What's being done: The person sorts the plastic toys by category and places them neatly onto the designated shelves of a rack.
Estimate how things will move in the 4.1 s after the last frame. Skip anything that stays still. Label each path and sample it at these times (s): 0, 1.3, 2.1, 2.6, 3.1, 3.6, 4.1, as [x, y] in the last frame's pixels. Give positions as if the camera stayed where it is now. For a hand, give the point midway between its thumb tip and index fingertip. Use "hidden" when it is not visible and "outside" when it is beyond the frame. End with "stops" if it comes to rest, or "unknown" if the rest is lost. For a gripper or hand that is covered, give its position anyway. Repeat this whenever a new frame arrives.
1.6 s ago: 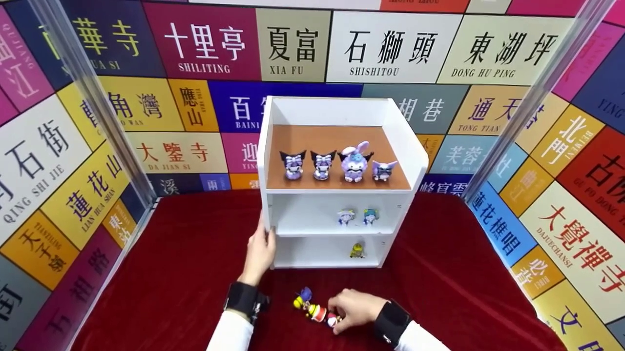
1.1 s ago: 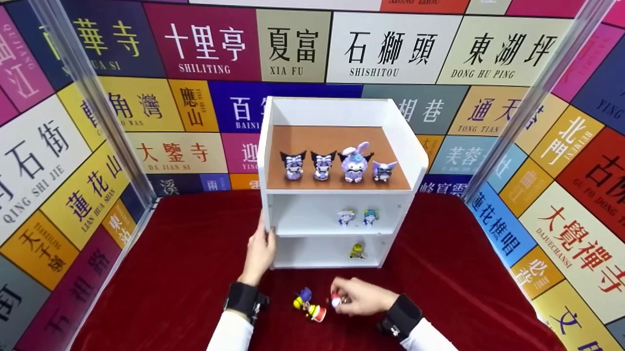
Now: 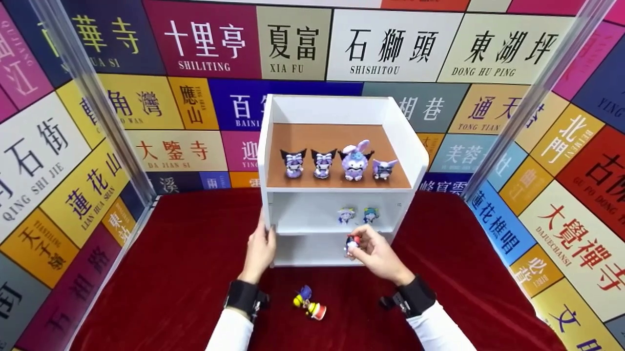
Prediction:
small white figurine with red and black hat: [352, 244] [322, 216] stops
right hand: [356, 238] [326, 211] [325, 209] [328, 206] [337, 251] [324, 307] [322, 305]

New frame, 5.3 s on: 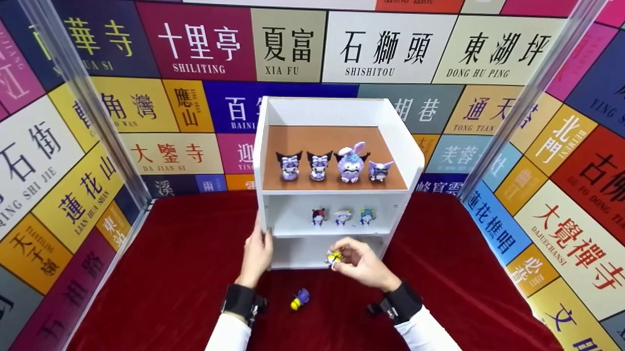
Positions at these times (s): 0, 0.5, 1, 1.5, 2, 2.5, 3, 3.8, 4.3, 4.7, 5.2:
yellow minion figurine with red and white trim: [335, 258] [340, 248] [341, 246] [336, 261] [336, 260] [339, 250] stops
right hand: [339, 255] [343, 244] [344, 240] [341, 255] [338, 254] [342, 246] [344, 247] [344, 248] [341, 245] stops

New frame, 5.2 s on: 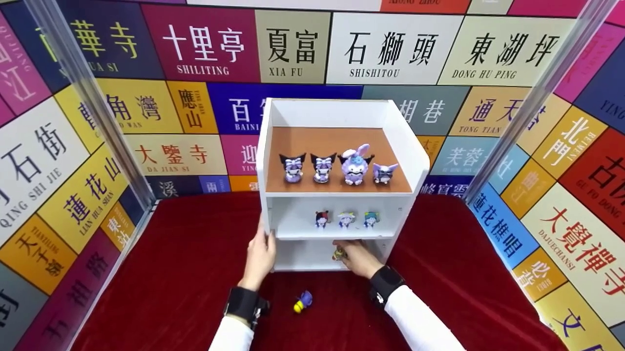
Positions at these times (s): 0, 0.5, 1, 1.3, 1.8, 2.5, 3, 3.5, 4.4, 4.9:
yellow and purple minion figurine: [303, 301] [303, 301] [303, 301] [302, 306] [304, 307] [312, 274] [327, 251] [326, 252] [317, 271] [321, 256]
right hand: [343, 246] [340, 245] [309, 291] [306, 300] [308, 299] [312, 273] [325, 247] [330, 243] [323, 265] [326, 247]

